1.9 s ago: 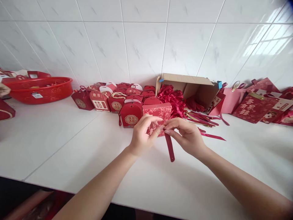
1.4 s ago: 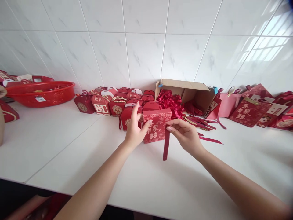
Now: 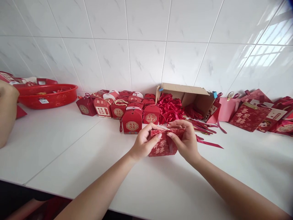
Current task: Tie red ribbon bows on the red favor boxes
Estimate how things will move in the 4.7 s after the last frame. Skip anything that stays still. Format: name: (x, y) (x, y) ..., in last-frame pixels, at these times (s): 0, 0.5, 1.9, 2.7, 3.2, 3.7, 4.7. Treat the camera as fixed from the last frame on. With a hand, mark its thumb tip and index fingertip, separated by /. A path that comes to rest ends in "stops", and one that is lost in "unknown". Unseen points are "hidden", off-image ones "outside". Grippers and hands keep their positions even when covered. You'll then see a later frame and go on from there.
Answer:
dark red handle strap: (170, 141) (164, 132) (156, 137) (156, 136) (155, 139) (156, 140) (156, 142)
left hand: (162, 134)/(162, 132) (162, 135)/(155, 123) (160, 134)/(165, 134) (159, 132)/(164, 136) (158, 138)/(163, 136) (156, 128)/(163, 136) (155, 135)/(165, 141)
right hand: (170, 132)/(173, 124) (170, 130)/(176, 129) (166, 144)/(171, 143) (166, 145)/(171, 144) (166, 144)/(172, 144) (168, 142)/(173, 144) (168, 141)/(173, 144)

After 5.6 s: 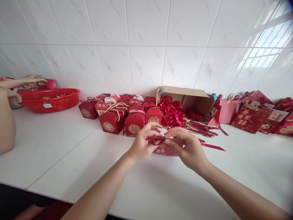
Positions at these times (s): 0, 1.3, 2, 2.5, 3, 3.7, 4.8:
red floral paper gift bag: (168, 147) (268, 121) (261, 123) stops
red favor box with cord handle: (135, 123) (140, 122) (166, 137) (167, 145) (171, 145) (169, 148) (176, 157)
red satin ribbon: (211, 146) (211, 146) (213, 118) (225, 117) (211, 163) (214, 160) (211, 170)
left hand: (164, 142)/(165, 140) (146, 128)/(131, 115) (160, 148)/(155, 121) (154, 153)/(162, 126) (161, 148)/(161, 128) (157, 148)/(161, 128) (163, 159)/(168, 135)
right hand: (167, 140)/(165, 139) (234, 113)/(228, 110) (207, 110)/(205, 108) (228, 100)/(232, 110) (184, 139)/(182, 137) (190, 133)/(189, 135) (183, 147)/(174, 141)

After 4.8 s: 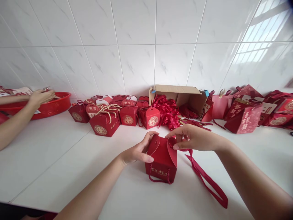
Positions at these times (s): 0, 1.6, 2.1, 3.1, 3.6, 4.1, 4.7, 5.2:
red favor box with cord handle: (162, 159) (161, 160) (161, 166) (161, 168) (160, 165) (161, 164) (153, 205) outside
red satin ribbon: (199, 170) hidden (185, 169) (184, 172) (180, 162) (173, 146) (161, 176) (160, 174)
left hand: (153, 161)/(159, 136) (149, 152)/(159, 131) (151, 150)/(152, 141) (156, 136)/(158, 142) (144, 128)/(144, 131) (144, 127)/(142, 132) (129, 182)/(121, 195) (137, 177)/(123, 193)

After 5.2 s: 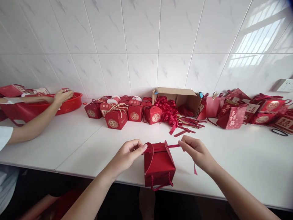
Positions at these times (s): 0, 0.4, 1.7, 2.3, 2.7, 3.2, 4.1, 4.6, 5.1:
red satin ribbon: (163, 147) (159, 148) (159, 147) (164, 148) (161, 148) (158, 144) (160, 139) (166, 118) (160, 112)
left hand: (148, 145)/(140, 155) (138, 155)/(137, 156) (118, 144)/(119, 139) (141, 105)/(145, 101) (143, 95)/(151, 90) (144, 98)/(153, 97) (150, 96)/(158, 103) (156, 111)/(156, 116) unknown
right hand: (179, 141)/(188, 152) (179, 152)/(179, 153) (196, 135)/(195, 138) (182, 108)/(181, 118) (178, 102)/(173, 110) (177, 97)/(175, 108) (172, 96)/(169, 99) (164, 109)/(158, 114) (170, 111)/(162, 109)

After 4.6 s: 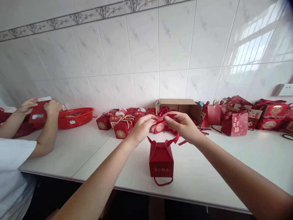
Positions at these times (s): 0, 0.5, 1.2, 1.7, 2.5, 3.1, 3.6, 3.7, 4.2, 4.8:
red satin ribbon: (167, 125) (162, 120) (162, 149) (163, 149) (169, 142) (164, 145) (157, 148) (161, 142) (165, 146) (163, 148)
right hand: (164, 118)/(160, 123) (169, 119)/(163, 118) (184, 144)/(181, 145) (172, 149)/(183, 155) (173, 143)/(172, 144) (166, 144)/(165, 150) (162, 152)/(160, 153) (162, 151)/(162, 156) (165, 145)/(169, 147) (165, 149)/(164, 153)

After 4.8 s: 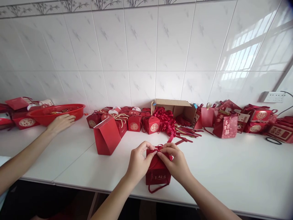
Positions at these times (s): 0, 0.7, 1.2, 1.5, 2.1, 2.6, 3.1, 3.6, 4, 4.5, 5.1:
red favor box with cord handle: (158, 168) (156, 171) (155, 170) (156, 171) (157, 171) (156, 173) stops
red satin ribbon: (157, 150) (156, 148) (158, 152) (159, 155) (157, 152) (155, 158) (155, 162) (154, 161) (155, 162) stops
left hand: (155, 151)/(153, 152) (155, 152)/(157, 151) (153, 150)/(157, 152) (154, 153)/(158, 155) (150, 148)/(153, 151) (152, 159)/(152, 157) (156, 161)/(153, 160) (151, 156)/(151, 157) (151, 159)/(152, 159) (155, 160)/(154, 161) (147, 153)/(146, 155)
right hand: (158, 151)/(157, 155) (159, 150)/(154, 153) (166, 152)/(159, 147) (162, 148)/(161, 146) (164, 153)/(154, 159) (163, 154)/(152, 163) (161, 155)/(152, 165) (161, 155)/(152, 165) (159, 155)/(151, 165) (159, 156)/(152, 167) (162, 157)/(151, 166)

